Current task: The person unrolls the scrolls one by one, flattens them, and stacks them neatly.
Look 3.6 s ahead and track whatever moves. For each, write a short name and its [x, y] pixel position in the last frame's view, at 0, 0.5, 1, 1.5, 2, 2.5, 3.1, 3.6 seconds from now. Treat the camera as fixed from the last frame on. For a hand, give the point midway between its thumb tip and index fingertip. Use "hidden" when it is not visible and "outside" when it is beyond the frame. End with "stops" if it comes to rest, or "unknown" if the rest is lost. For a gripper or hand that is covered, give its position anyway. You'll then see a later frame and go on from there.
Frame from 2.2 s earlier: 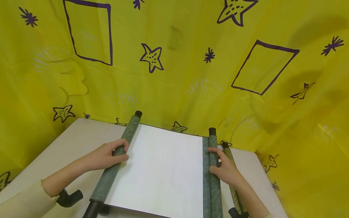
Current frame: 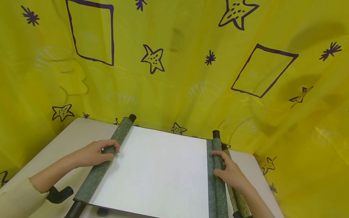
left hand: [119, 155] [114, 154] [113, 154] [111, 154] [107, 153] [108, 154] [110, 153] [111, 152]

